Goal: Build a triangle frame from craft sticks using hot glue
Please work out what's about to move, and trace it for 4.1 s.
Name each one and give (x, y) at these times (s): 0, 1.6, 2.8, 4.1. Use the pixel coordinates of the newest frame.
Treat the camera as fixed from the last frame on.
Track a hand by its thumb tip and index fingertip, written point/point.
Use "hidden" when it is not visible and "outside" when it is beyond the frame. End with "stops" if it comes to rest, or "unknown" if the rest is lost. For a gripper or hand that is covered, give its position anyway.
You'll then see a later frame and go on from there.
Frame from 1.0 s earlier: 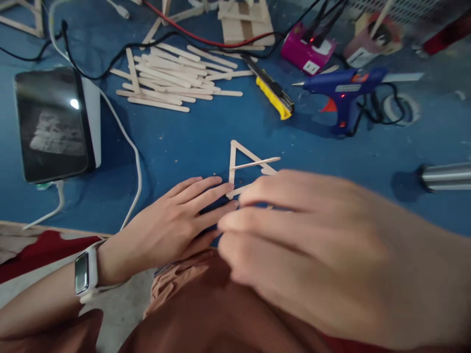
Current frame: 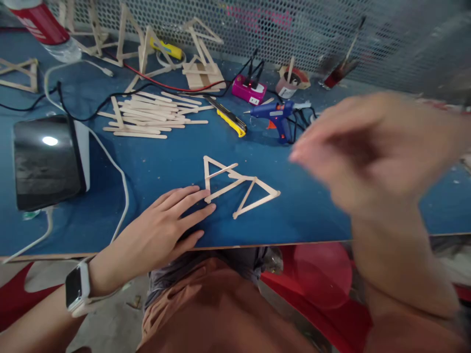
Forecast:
blue hot glue gun: (277, 116) (319, 65) (277, 99) (253, 168)
yellow utility knife: (230, 119) (230, 119) (234, 110) (187, 99)

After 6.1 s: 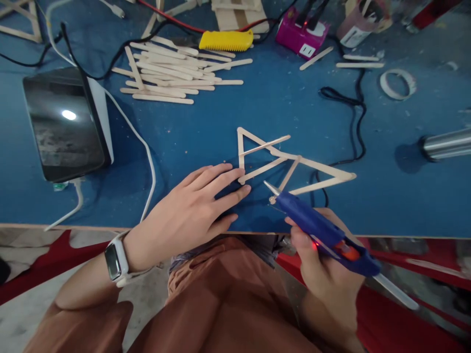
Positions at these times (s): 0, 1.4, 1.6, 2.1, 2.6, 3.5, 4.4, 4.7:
blue hot glue gun: (322, 231) (301, 205) (300, 203) (298, 205) (302, 204) stops
right hand: (288, 228)/(288, 226) (274, 202)/(280, 213) (275, 203)/(279, 211) (272, 204)/(280, 213) (274, 203)/(281, 214) (274, 201)/(280, 210) (279, 201)/(293, 236) (277, 201)/(293, 233)

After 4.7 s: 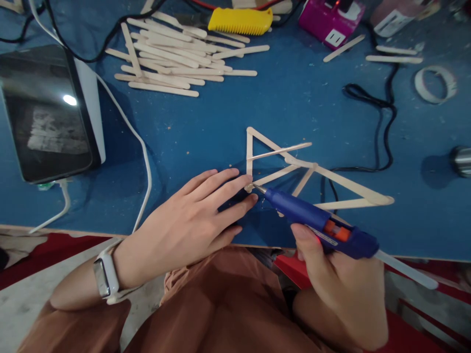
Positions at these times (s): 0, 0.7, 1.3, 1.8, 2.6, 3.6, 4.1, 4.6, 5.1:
right hand: (289, 217)/(302, 252) (289, 222)/(299, 251) (285, 220)/(287, 230) (291, 218)/(302, 254) (293, 217)/(301, 256) (291, 222)/(295, 243) (295, 224)/(292, 228) (291, 223)/(296, 240) (289, 223)/(291, 231)

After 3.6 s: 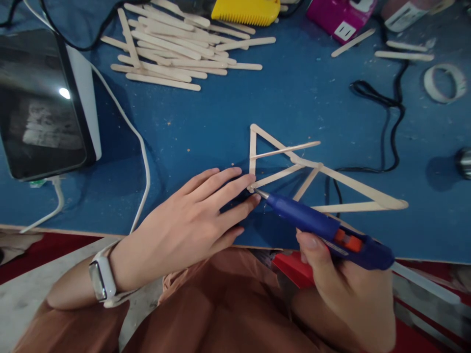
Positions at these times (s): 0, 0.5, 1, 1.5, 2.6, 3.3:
right hand: (297, 224)/(299, 246) (300, 226)/(296, 230) (296, 226)/(299, 242) (294, 225)/(295, 233) (295, 225)/(301, 246) (296, 227)/(294, 228)

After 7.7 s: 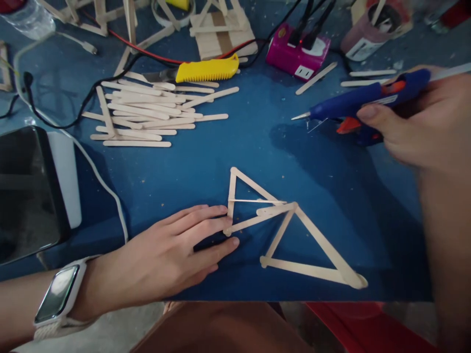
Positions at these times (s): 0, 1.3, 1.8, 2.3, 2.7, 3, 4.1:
blue hot glue gun: (369, 103) (380, 93) stops
left hand: (215, 251)/(236, 240) (232, 267)/(236, 242) (230, 261)/(239, 243) (225, 249)/(236, 244) (232, 243)/(234, 241) (236, 238)/(228, 240) (230, 232)/(244, 228)

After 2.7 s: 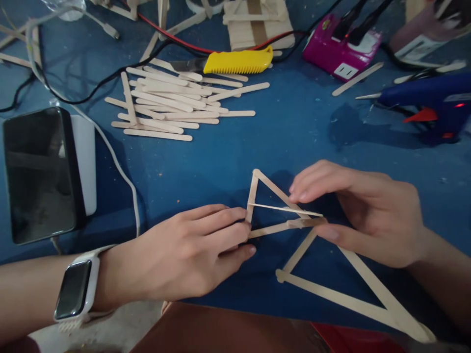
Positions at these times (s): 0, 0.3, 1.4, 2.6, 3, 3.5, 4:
craft stick triangle frame: (305, 233) (306, 234) (307, 223) (314, 216) stops
left hand: (251, 251)/(250, 248) (257, 247)/(244, 247) (249, 239)/(262, 236) (223, 241)/(261, 237) (228, 239)/(260, 237) stops
right hand: (300, 224)/(298, 202) (304, 225)/(296, 204) (326, 257)/(331, 263) (367, 213)/(338, 215) (379, 238)/(311, 205) (383, 253)/(308, 202) (402, 254)/(313, 207)

